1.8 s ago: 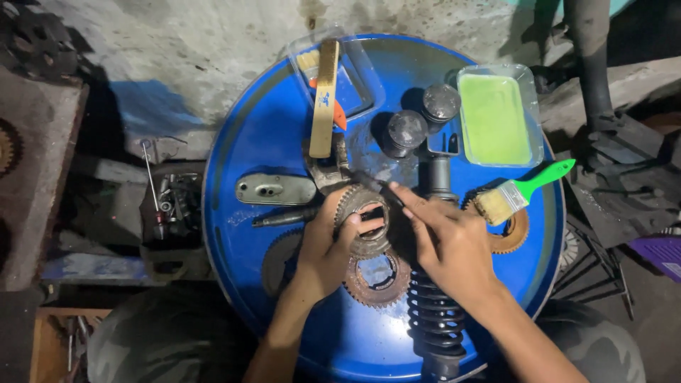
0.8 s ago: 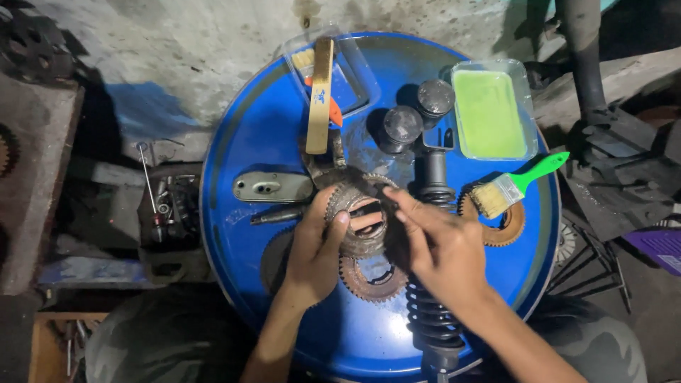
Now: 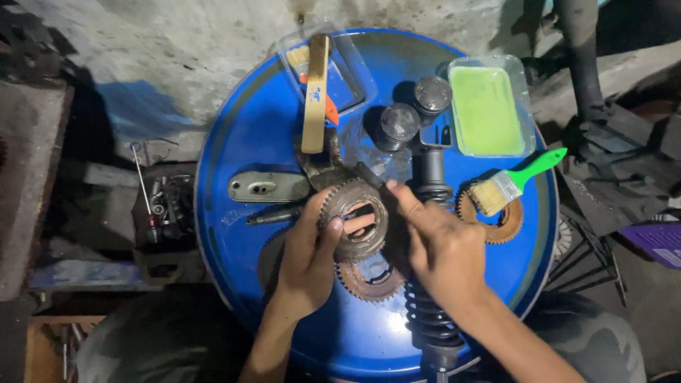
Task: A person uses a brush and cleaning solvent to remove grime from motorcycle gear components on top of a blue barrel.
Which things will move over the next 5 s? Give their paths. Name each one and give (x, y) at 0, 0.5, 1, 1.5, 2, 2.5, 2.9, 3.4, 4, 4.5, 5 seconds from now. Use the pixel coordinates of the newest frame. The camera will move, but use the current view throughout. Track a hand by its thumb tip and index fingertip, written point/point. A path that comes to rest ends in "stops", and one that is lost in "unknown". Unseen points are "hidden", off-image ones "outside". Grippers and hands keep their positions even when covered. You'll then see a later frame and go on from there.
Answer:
small black scrubbing brush: (383, 185) (371, 200) (517, 152) (515, 158) (399, 211) (413, 198) (404, 209) (404, 207) (399, 217) (432, 179) (416, 197)
left hand: (336, 219)/(340, 191) (337, 218)/(344, 194) (338, 216)/(347, 194) (348, 218)/(349, 195) (349, 221)/(344, 202) (349, 217)/(359, 201) (349, 228)/(345, 203) (355, 226)/(365, 200) (352, 226)/(362, 202) (347, 217)/(345, 205) (364, 233)/(365, 209)
right hand: (420, 223)/(399, 183) (411, 211)/(380, 196) (552, 167)/(530, 150) (547, 169)/(529, 154) (422, 220)/(410, 207) (440, 206)/(431, 194) (432, 211)/(421, 205) (427, 206)/(417, 204) (422, 216)/(411, 213) (463, 185)/(451, 178) (445, 203)/(437, 196)

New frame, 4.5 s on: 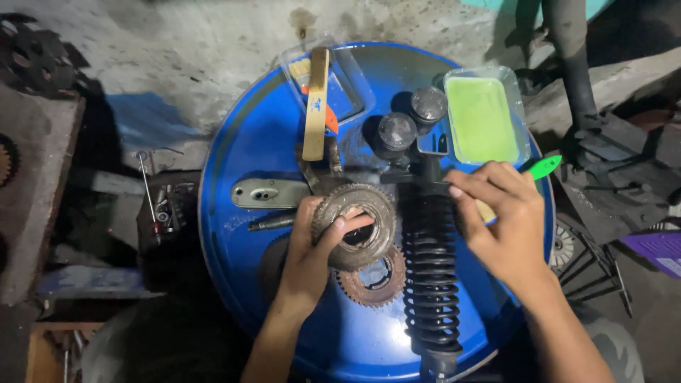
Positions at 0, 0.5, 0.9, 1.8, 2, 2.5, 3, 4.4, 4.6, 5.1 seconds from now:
grimy steel gear: (354, 226) (360, 234) (358, 226) (347, 218) (352, 219) (360, 229) (362, 235) (362, 245) (368, 248) (367, 249)
small black scrubbing brush: (426, 182) (410, 200) (409, 198) (393, 226) (367, 253) (407, 214) (413, 203) (409, 225) (412, 212) (397, 251)
left hand: (344, 219)/(342, 208) (361, 236)/(363, 212) (359, 233)/(372, 212) (346, 224)/(351, 234) (349, 229)/(348, 205) (358, 232)/(367, 217) (361, 232)/(369, 229) (332, 232)/(375, 200) (342, 236)/(380, 203) (339, 237)/(378, 207)
right hand: (456, 187)/(445, 181) (439, 204)/(431, 198) (429, 210)/(418, 202) (411, 235)/(410, 222) (385, 265)/(386, 249) (430, 220)/(427, 209) (439, 207)/(435, 202) (402, 233)/(445, 225) (408, 223)/(446, 222) (371, 258)/(414, 256)

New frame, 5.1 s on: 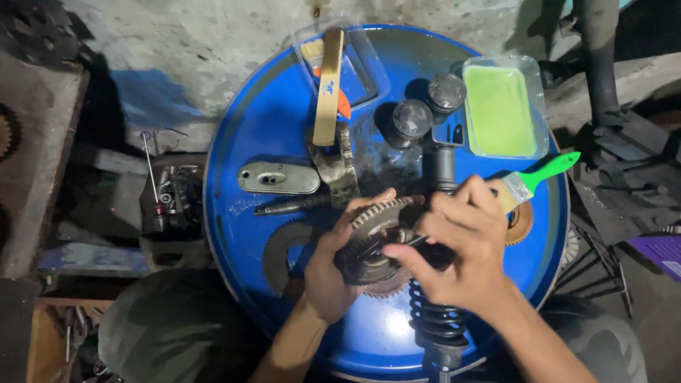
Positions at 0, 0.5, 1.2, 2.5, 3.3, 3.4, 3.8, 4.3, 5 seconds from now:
grimy steel gear: (377, 239) (376, 243) (377, 246) (346, 226) (346, 224) (346, 223) (344, 219) (359, 236) (365, 234)
small black scrubbing brush: (410, 243) (426, 210) (425, 214) (405, 243) (382, 260) (386, 249) (392, 228) (404, 216) (409, 213)
left hand: (349, 226)/(388, 196) (353, 234)/(389, 204) (350, 224)/(385, 202) (303, 211)/(347, 175) (303, 209)/(344, 175) (300, 204)/(345, 170) (322, 229)/(351, 194) (365, 249)/(371, 176) (364, 235)/(381, 192)
right hand: (383, 249)/(426, 248) (419, 211)/(474, 220) (417, 212)/(472, 231) (385, 245)/(426, 252) (369, 271)/(385, 255) (384, 263)/(395, 250) (406, 241)/(394, 218) (423, 229)/(416, 202) (427, 225)/(423, 198)

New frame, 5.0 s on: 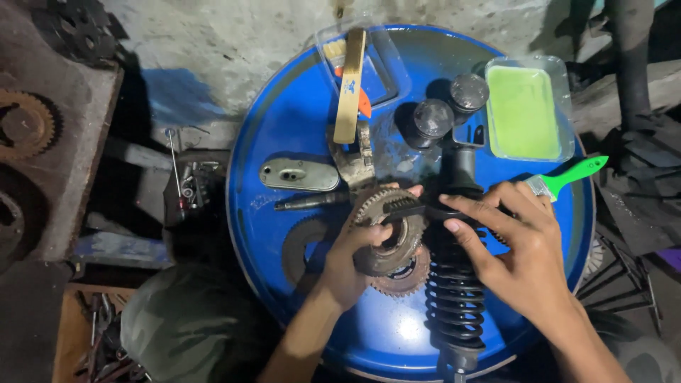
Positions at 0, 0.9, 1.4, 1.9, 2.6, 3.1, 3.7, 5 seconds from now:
grimy steel gear: (387, 230) (387, 238) (396, 219) (400, 201) (392, 200) (396, 198) (397, 203) (392, 197)
small black scrubbing brush: (432, 212) (427, 207) (456, 185) (451, 186) (464, 188) (457, 190) (443, 184) (454, 180)
left hand: (387, 230)/(404, 190) (384, 228)/(415, 204) (398, 204)/(409, 206) (418, 197)/(404, 206) (404, 199)/(407, 206) (413, 193)/(417, 193) (408, 203)/(414, 182) (413, 187)/(421, 201)
right hand: (450, 223)/(447, 197) (439, 221)/(433, 201) (464, 198)/(461, 185) (460, 197)/(459, 187) (473, 196)/(473, 188) (473, 193)/(475, 189) (455, 186)/(455, 184) (465, 177)/(461, 177)

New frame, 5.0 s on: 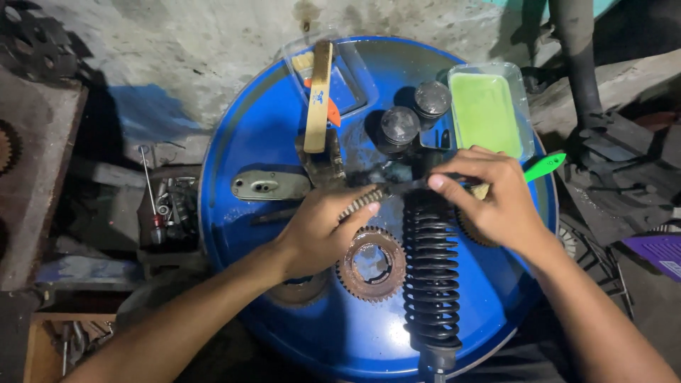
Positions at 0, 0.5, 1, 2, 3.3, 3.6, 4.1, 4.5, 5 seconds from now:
grimy steel gear: (360, 203) (360, 207) (356, 210) (355, 193) (364, 221) (375, 227) (374, 241) (379, 253) (371, 241)
small black scrubbing brush: (419, 184) (424, 182) (413, 185) (413, 164) (413, 200) (409, 188) (393, 194) (393, 203) (367, 243)
left hand: (378, 193)/(388, 206) (371, 207)/(389, 191) (371, 203)/(386, 189) (340, 159)/(341, 196) (312, 186)/(376, 163) (334, 204)/(386, 179) (341, 210)/(403, 224) (349, 222)/(401, 217) (333, 215)/(391, 186)
right hand: (429, 180)/(426, 181) (436, 180)/(432, 179) (426, 179)/(432, 198) (420, 169)/(426, 162) (423, 201)/(441, 202) (416, 189)/(420, 185) (404, 203)/(405, 191) (402, 205)/(404, 198) (377, 252)/(376, 239)

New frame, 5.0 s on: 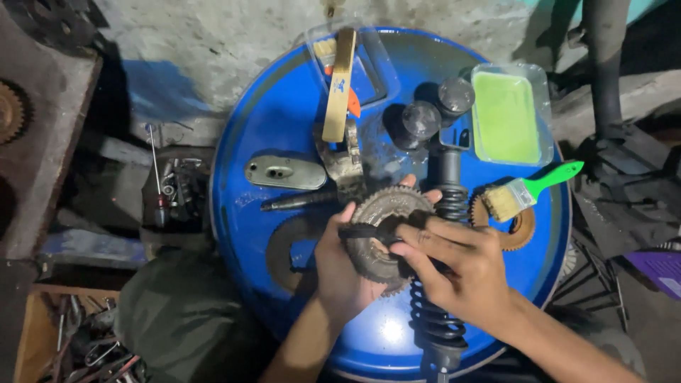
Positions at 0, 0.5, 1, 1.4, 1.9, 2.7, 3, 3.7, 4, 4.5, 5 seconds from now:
small black scrubbing brush: (386, 235) (397, 227) (391, 236) (391, 237) (426, 197) (396, 199) (388, 206) (387, 219) (369, 224) (522, 140) (521, 124)
left hand: (353, 205)/(413, 180) (351, 209)/(390, 208) (352, 212)/(406, 211) (347, 212)/(403, 197) (357, 216)/(421, 226) (336, 204)/(399, 178) (350, 210)/(403, 180) (349, 218)/(397, 180) (344, 222)/(391, 182) (347, 219)/(392, 179) (343, 211)/(405, 181)
right hand: (396, 245)/(396, 232) (406, 236)/(406, 256) (402, 243)/(393, 252) (395, 248)/(394, 248) (437, 201)/(440, 213) (418, 215)/(403, 201) (407, 219)/(395, 216) (403, 231)/(387, 217) (394, 244)/(377, 229) (530, 150)/(527, 139) (538, 135)/(528, 124)

